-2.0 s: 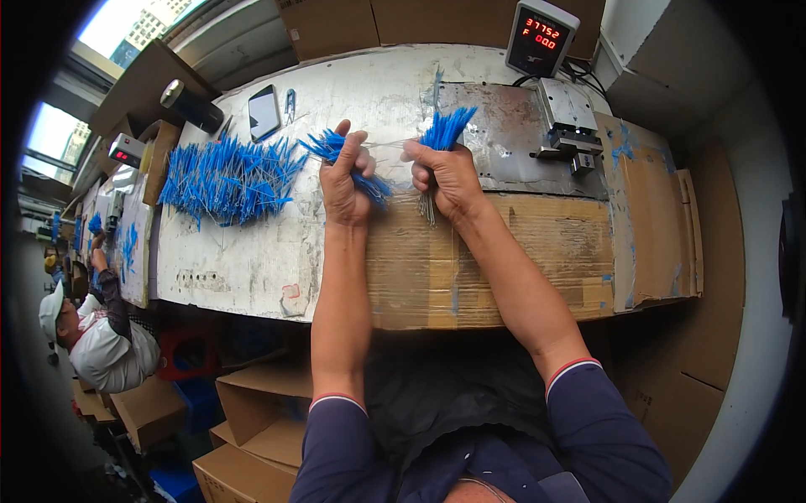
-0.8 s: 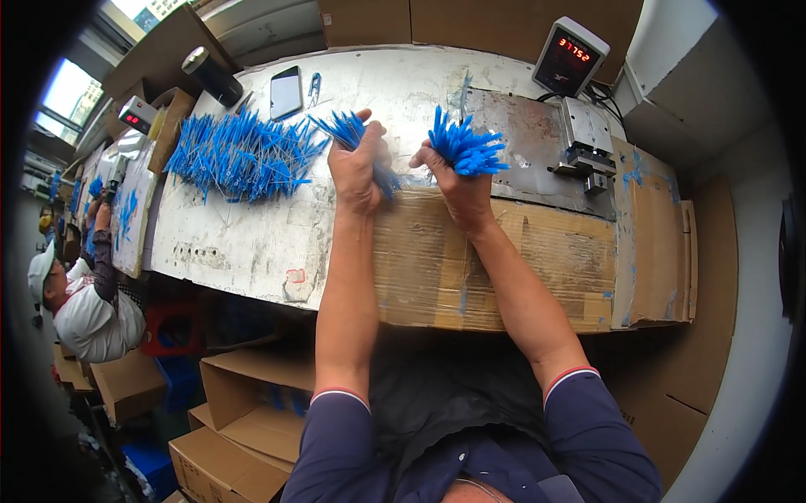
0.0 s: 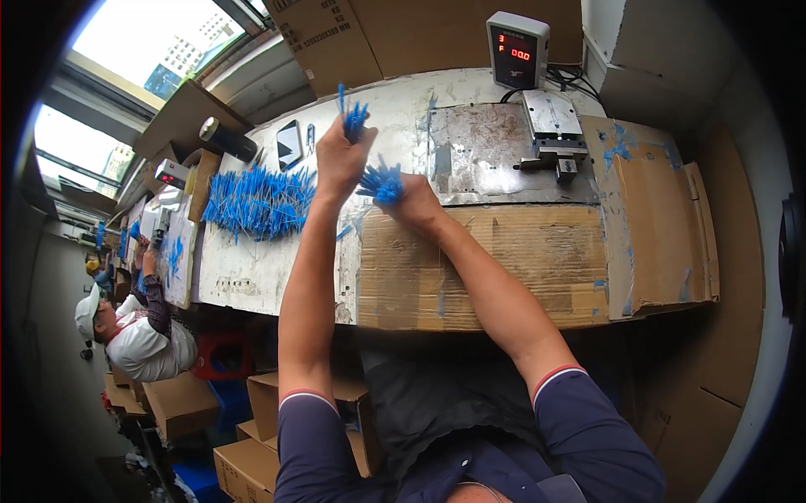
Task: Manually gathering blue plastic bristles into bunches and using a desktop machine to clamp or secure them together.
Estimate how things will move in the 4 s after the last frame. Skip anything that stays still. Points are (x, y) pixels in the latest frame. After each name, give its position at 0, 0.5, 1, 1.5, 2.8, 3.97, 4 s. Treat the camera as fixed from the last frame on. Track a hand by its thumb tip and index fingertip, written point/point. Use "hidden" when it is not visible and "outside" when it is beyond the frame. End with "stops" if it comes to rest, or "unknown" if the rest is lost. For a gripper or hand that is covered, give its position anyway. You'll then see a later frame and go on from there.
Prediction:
loose bunch of blue plastic bristles: (353, 126) (419, 125) (281, 139) (379, 190) stops
aligned bunch of blue plastic bristles: (384, 186) (381, 198) (391, 166) (421, 155) (414, 161) (430, 155) (434, 154)
left hand: (373, 128)/(362, 118) (423, 140)/(414, 123) (305, 112)/(300, 107) (358, 163)/(381, 155) (389, 172)/(395, 165) (377, 167)/(384, 164) (374, 166)/(380, 163)
right hand: (375, 195)/(374, 184) (375, 196)/(373, 191) (377, 182)/(379, 176) (397, 170)/(403, 168) (400, 176)/(399, 171) (410, 163)/(410, 161) (414, 158)/(415, 157)

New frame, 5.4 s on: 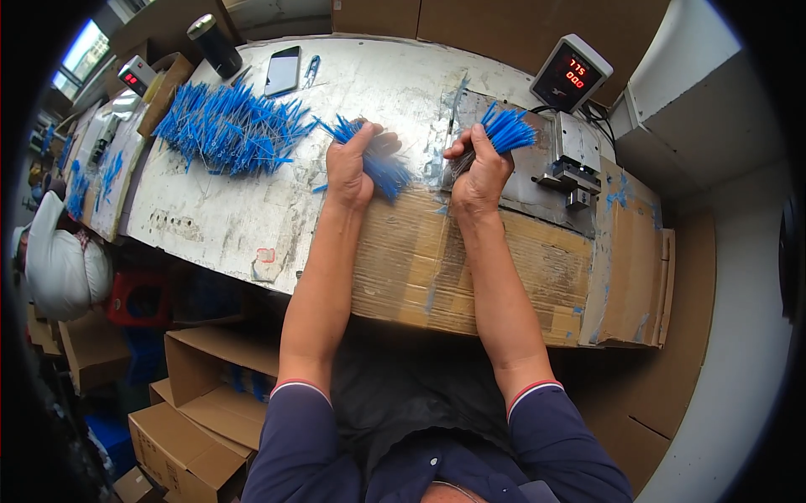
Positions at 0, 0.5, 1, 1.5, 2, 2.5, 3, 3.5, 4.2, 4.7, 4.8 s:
loose bunch of blue plastic bristles: (368, 157) (393, 167) (391, 165) (391, 165) (391, 169) (390, 169) (389, 169) (390, 170) (385, 165) (391, 168) (391, 168)
aligned bunch of blue plastic bristles: (494, 141) (431, 135) stops
left hand: (370, 125)/(373, 124) (385, 126)/(401, 125) (392, 133)/(406, 127) (402, 137)/(404, 129) (406, 142)/(407, 133) (403, 138)/(408, 132) (403, 139)/(406, 131) (408, 143)/(410, 133) (403, 133)/(406, 129) (409, 140)/(406, 130) (408, 140)/(406, 130)
right hand: (473, 124)/(471, 131) (409, 145)/(409, 135) (411, 151)/(411, 144) (410, 149)/(412, 140) (412, 150)/(411, 145) (417, 145)/(416, 137) (414, 150)/(412, 140) (412, 152)/(406, 134) (414, 146)/(414, 140) (403, 149)/(406, 136) (405, 146)/(407, 134)

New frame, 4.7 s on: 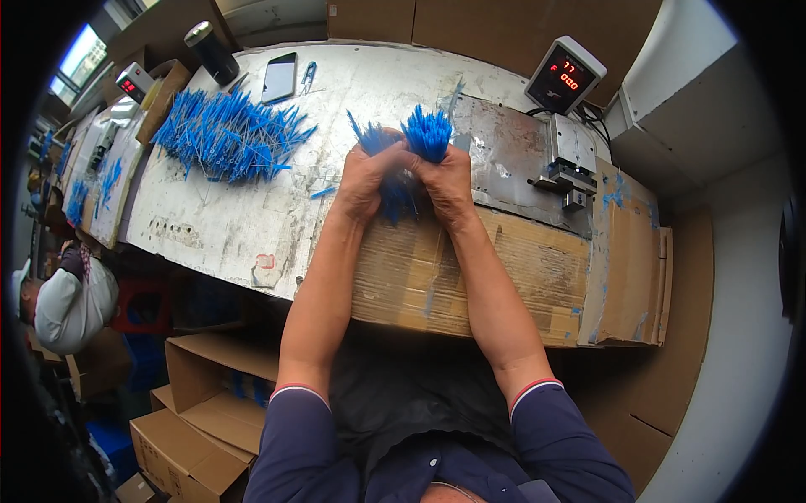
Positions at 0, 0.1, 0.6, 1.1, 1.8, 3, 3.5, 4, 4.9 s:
loose bunch of blue plastic bristles: (387, 174) (387, 174) (375, 167) (348, 160) (359, 164) (380, 178) (384, 182) (387, 178) (386, 173)
aligned bunch of blue plastic bristles: (428, 138) (429, 138) (459, 140) (495, 148) (495, 137) (428, 140) (417, 142) (443, 141) (452, 140)
left hand: (404, 145)/(400, 136) (403, 145)/(401, 135) (383, 137)/(378, 128) (349, 128)/(350, 122) (382, 137)/(379, 134) (380, 129)/(408, 130) (381, 132)/(408, 137) (390, 135)/(408, 131) (412, 160)/(413, 147)
right hand: (398, 155)/(401, 141) (400, 151)/(401, 139) (430, 137)/(432, 141) (481, 130)/(477, 135) (467, 129)/(467, 128) (399, 162)/(400, 154) (395, 164)/(398, 161) (415, 152)/(416, 147) (421, 145)/(419, 142)

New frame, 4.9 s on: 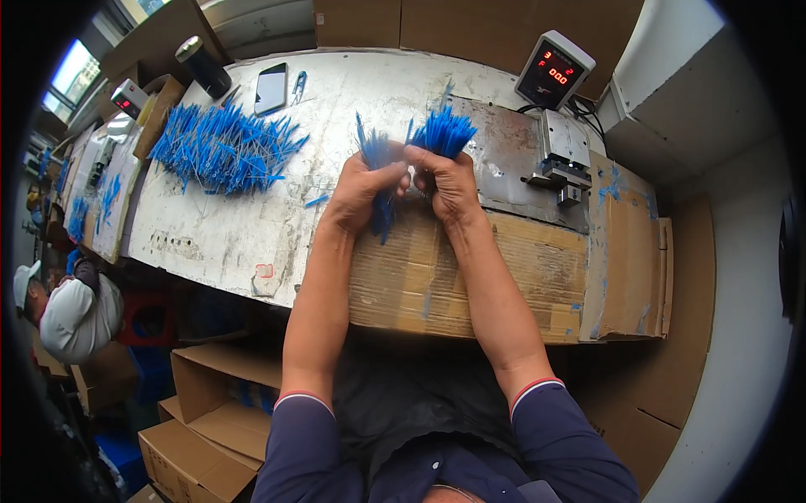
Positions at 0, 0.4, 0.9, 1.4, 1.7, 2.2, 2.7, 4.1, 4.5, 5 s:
loose bunch of blue plastic bristles: (379, 179) (380, 179) (377, 179) (376, 178) (375, 175) (356, 171) (360, 172) (373, 172) (377, 173) (369, 170)
aligned bunch of blue plastic bristles: (442, 142) (451, 141) (480, 141) (441, 143) (454, 143) (466, 138) (423, 141) (459, 140) (450, 139) (400, 158)
left hand: (404, 164)/(405, 151) (407, 164)/(408, 157) (400, 152)/(402, 148) (403, 154)/(404, 151) (393, 146)/(398, 146) (352, 136)/(361, 136) (351, 135)/(363, 138) (399, 148)/(398, 153) (409, 160)/(410, 151) (389, 155)/(385, 162)
right hand: (412, 149)/(410, 146) (422, 137)/(425, 132) (459, 127)/(454, 127) (410, 146)/(409, 142) (420, 139)/(418, 137) (439, 132)/(440, 131) (396, 159)/(397, 149) (427, 136)/(432, 138) (417, 140)/(420, 143) (410, 162)/(404, 153)

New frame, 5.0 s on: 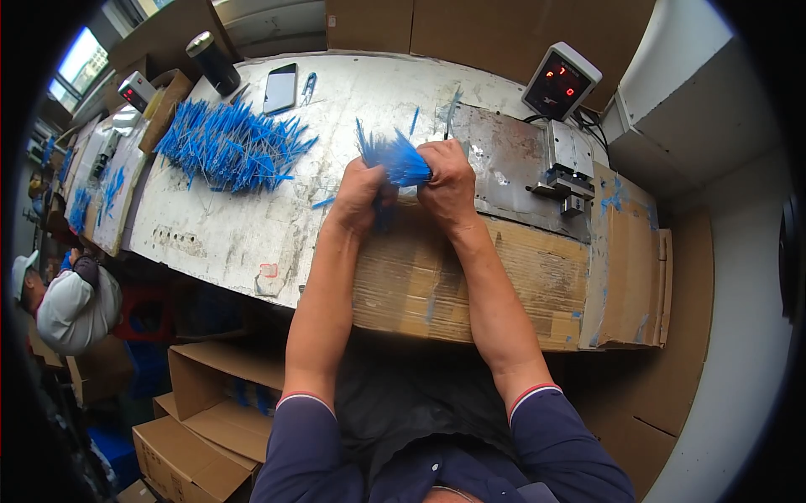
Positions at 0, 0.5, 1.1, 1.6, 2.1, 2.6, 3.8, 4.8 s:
loose bunch of blue plastic bristles: (377, 174) (380, 175) (390, 176) (393, 176) (390, 174) (391, 174) (387, 170) (359, 164)
aligned bunch of blue plastic bristles: (408, 163) (447, 144) (442, 142) (439, 143) (462, 145) (464, 144) (493, 157) (432, 146)
left hand: (397, 160)/(393, 166) (408, 164)/(410, 163) (423, 180)/(423, 155) (426, 181)/(419, 169) (409, 158)/(409, 155) (407, 158)/(405, 144) (414, 158)/(405, 143) (385, 151)/(380, 149)
right hand: (417, 168)/(412, 158) (418, 153)/(417, 150) (419, 153)/(416, 151) (412, 157)/(414, 154) (427, 146)/(433, 145) (432, 145)/(433, 144) (473, 142)/(474, 143) (408, 155)/(409, 148)

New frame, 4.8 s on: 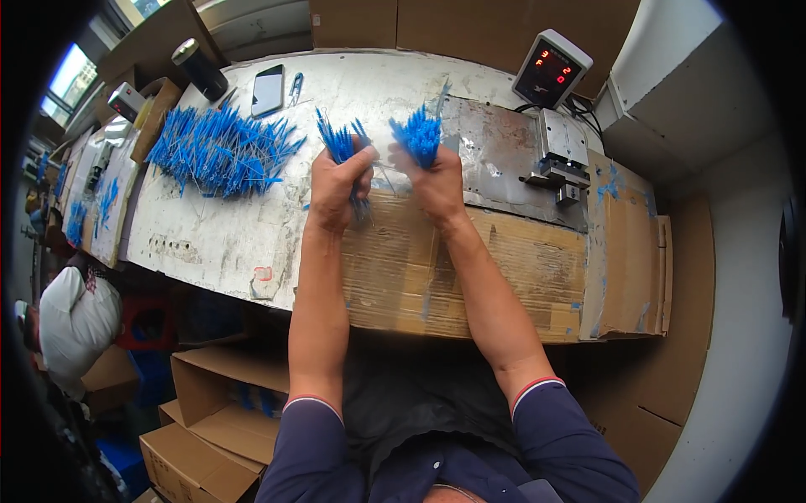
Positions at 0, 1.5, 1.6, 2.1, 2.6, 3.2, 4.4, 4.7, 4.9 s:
loose bunch of blue plastic bristles: (346, 163) (368, 174) (365, 174) (368, 176) (367, 178) (365, 176) (362, 179) (354, 172) (367, 174)
aligned bunch of blue plastic bristles: (419, 141) (412, 143) (419, 142) (412, 143) (415, 144) (422, 142) (457, 139) (440, 140) (413, 143)
left hand: (372, 149)/(366, 147) (355, 137)/(384, 129) (355, 139)/(383, 131) (369, 139)/(386, 131) (355, 138)/(382, 124) (350, 138)/(374, 123) (365, 144)/(377, 138) (359, 143)/(366, 135) (370, 140)/(383, 131)
right hand: (395, 151)/(396, 144) (386, 164)/(385, 152) (391, 164)/(390, 152) (384, 172)/(387, 151) (384, 170)/(387, 152) (391, 165)/(392, 145) (414, 140)/(420, 133) (404, 148)/(411, 144) (384, 167)/(386, 153)

